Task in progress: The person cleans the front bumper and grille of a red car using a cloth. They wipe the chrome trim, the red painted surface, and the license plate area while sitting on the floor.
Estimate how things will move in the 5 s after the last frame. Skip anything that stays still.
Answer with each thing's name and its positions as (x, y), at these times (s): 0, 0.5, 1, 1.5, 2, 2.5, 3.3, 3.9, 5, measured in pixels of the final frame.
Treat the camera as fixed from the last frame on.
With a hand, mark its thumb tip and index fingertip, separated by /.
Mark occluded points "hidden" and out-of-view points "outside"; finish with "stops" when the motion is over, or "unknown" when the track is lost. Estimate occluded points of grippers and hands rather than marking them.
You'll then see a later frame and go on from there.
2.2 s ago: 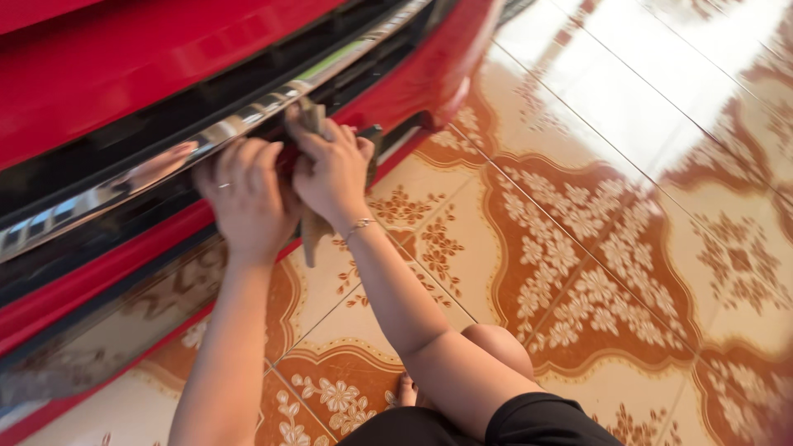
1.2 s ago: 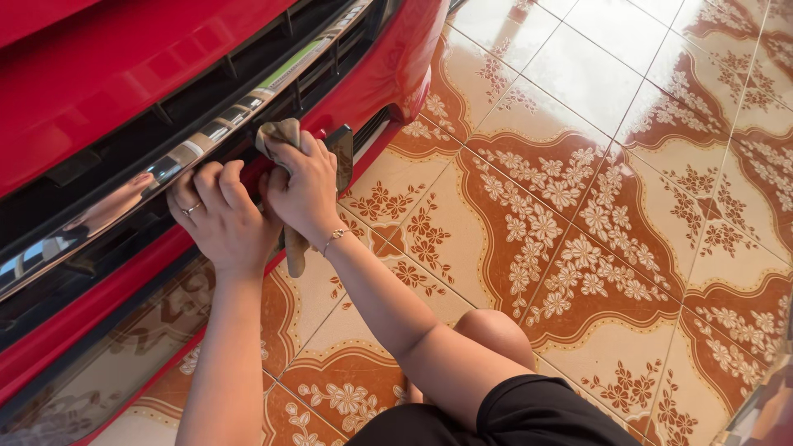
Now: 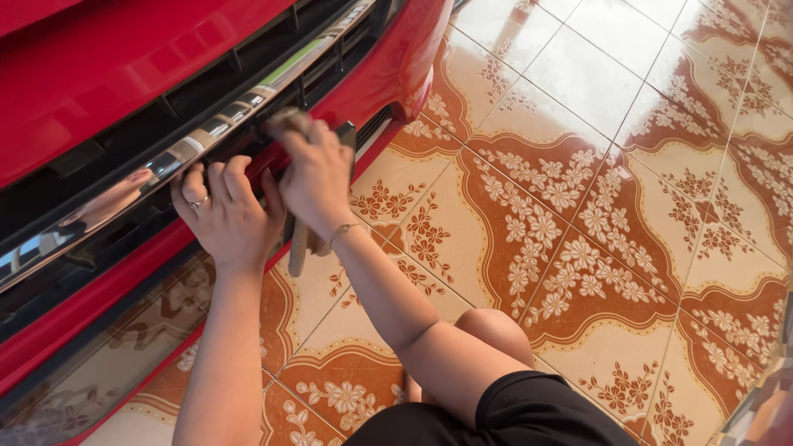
grey-beige cleaning cloth: (297, 223) (277, 132) (284, 257) (273, 216) (286, 218) (288, 221) (294, 132) (248, 171) (279, 119)
left hand: (256, 169)/(241, 166) (261, 170)/(234, 158) (247, 171)/(231, 166) (222, 165)/(211, 163) (220, 167)/(203, 159) (213, 168)/(198, 163) (245, 169)/(217, 166) (226, 186)/(203, 165) (226, 187)/(222, 171)
right hand: (294, 165)/(279, 122) (277, 175)/(263, 139) (248, 179)/(234, 144) (264, 171)/(272, 162) (278, 205)/(299, 201) (270, 201)/(269, 181) (304, 164)/(283, 143) (269, 187)/(251, 183) (301, 145)/(268, 130)

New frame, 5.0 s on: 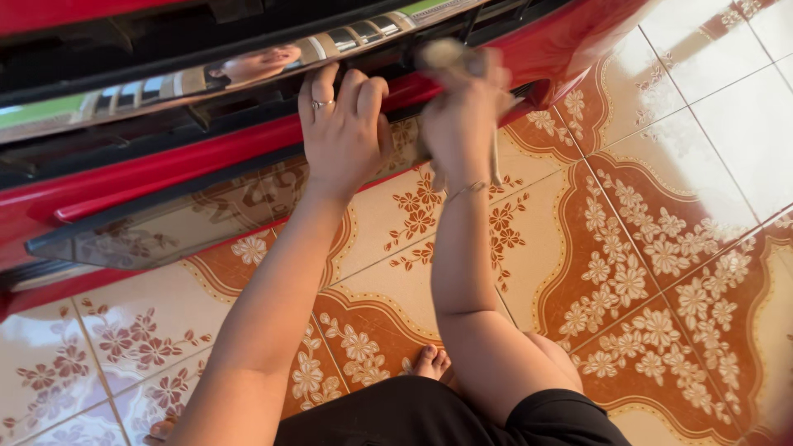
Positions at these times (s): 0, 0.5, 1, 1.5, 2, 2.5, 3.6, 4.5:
grey-beige cleaning cloth: (446, 62) (475, 45) (439, 46) (474, 38) (536, 17) (503, 27) (489, 41) (521, 30)
left hand: (370, 108)/(378, 90) (381, 112)/(378, 102) (383, 112)/(378, 103) (379, 113)/(375, 105) (378, 114)/(381, 99) (436, 97)/(434, 47) (438, 95)/(429, 64) (437, 96)/(430, 65)
right hand: (452, 98)/(430, 69) (473, 86)/(461, 51) (455, 87)/(436, 62) (475, 73)/(459, 49) (532, 53)/(520, 21) (504, 67)/(490, 52) (475, 76)/(479, 41) (500, 60)/(509, 29)

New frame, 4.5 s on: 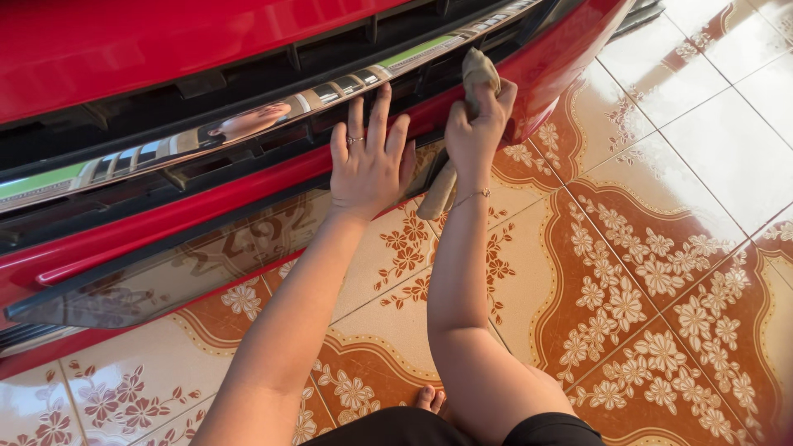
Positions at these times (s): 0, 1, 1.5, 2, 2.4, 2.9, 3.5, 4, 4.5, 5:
grey-beige cleaning cloth: (478, 77) (437, 92) (497, 45) (477, 138) (498, 53) (489, 78) (521, 37) (513, 46) (450, 81) (446, 77)
right hand: (462, 103)/(467, 77) (446, 121)/(426, 101) (501, 86)/(486, 54) (508, 78)/(505, 53) (495, 84)/(485, 67) (489, 86)/(491, 81) (489, 44)/(486, 49) (484, 52)/(492, 45) (417, 94)/(450, 74) (401, 113)/(435, 86)

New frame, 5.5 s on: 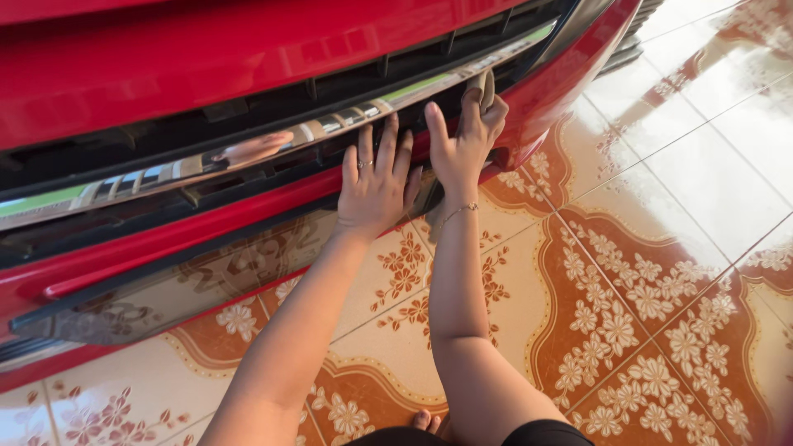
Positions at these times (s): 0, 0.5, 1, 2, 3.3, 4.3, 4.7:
grey-beige cleaning cloth: (482, 92) (473, 95) (431, 111) (415, 108) (381, 177) (393, 182) (381, 182)
left hand: (416, 167)/(403, 130) (414, 165)/(402, 127) (413, 164)/(399, 121) (376, 190)/(369, 170) (319, 176)/(295, 154) stops
right hand: (428, 109)/(464, 90) (422, 120)/(452, 97) (398, 124)/(416, 114) (366, 139)/(398, 121) (406, 101)/(388, 74) (423, 103)/(407, 56) (402, 108)/(374, 65)

